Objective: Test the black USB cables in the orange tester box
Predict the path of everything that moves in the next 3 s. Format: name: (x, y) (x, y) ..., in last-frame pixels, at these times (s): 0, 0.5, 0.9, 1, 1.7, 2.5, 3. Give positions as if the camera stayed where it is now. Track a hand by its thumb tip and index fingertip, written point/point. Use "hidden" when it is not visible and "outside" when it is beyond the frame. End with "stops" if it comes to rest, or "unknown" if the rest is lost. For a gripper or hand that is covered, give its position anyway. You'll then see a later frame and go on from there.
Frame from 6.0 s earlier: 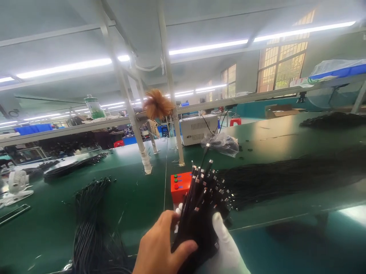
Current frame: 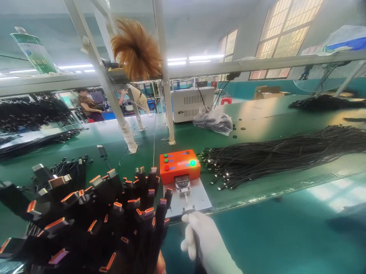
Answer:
bundle of black USB cables: hidden hidden hidden (143, 216) (151, 214) (149, 213) (139, 209)
single black USB cable: (187, 212) (200, 237) hidden hidden hidden hidden hidden
right hand: (190, 212)/(183, 219) (198, 237)/(196, 247) (200, 239)/(203, 252) (189, 245)/(184, 237) (162, 263)/(156, 220) (165, 249)/(161, 219) (176, 260)/(170, 232)

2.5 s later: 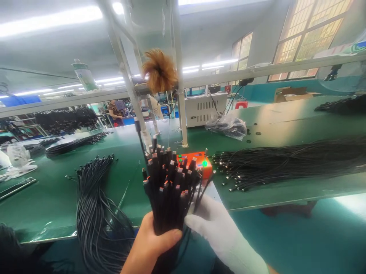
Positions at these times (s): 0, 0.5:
bundle of black USB cables: (169, 194) (161, 191)
left hand: (184, 230)/(184, 208) (179, 228)/(177, 223)
right hand: (182, 218)/(179, 198) (191, 228)/(185, 210)

